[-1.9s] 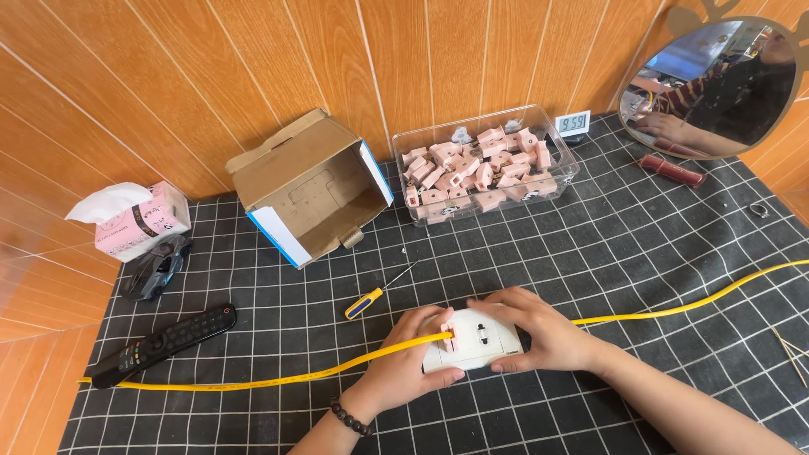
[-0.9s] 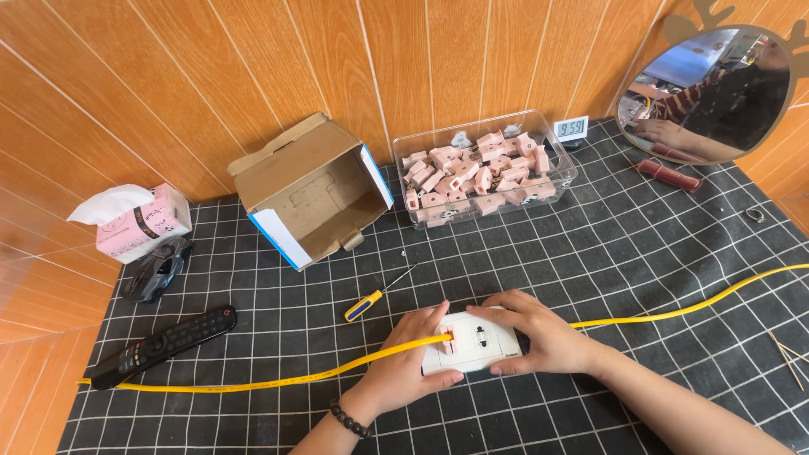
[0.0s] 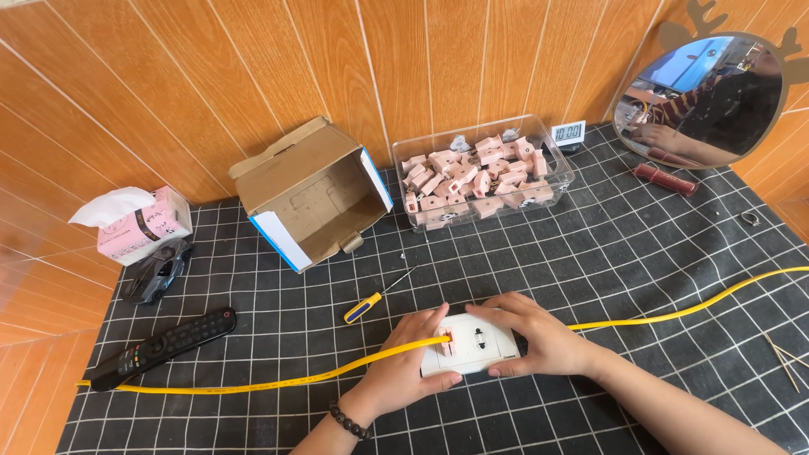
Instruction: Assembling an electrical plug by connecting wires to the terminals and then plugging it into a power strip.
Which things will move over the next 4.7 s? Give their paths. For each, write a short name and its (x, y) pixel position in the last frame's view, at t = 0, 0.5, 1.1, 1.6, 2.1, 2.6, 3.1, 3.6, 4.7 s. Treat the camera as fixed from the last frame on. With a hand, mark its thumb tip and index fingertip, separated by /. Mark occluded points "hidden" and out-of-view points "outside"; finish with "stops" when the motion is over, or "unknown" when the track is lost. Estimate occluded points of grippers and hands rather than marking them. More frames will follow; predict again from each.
pink plug with yellow cable: (447, 340) (447, 340) (447, 340) (442, 340) (469, 352) (476, 327) stops
white power strip: (469, 343) (469, 342) (469, 344) (466, 347) (457, 361) (467, 337) stops
left hand: (458, 378)/(447, 308) (457, 377)/(449, 315) (459, 369)/(446, 312) (440, 349)/(444, 336) (478, 362)/(469, 343) (457, 360)/(443, 305) stops
right hand: (489, 374)/(468, 309) (489, 374)/(469, 310) (487, 381)/(469, 311) (483, 383)/(469, 313) (475, 398)/(458, 329) (483, 369)/(470, 304) stops

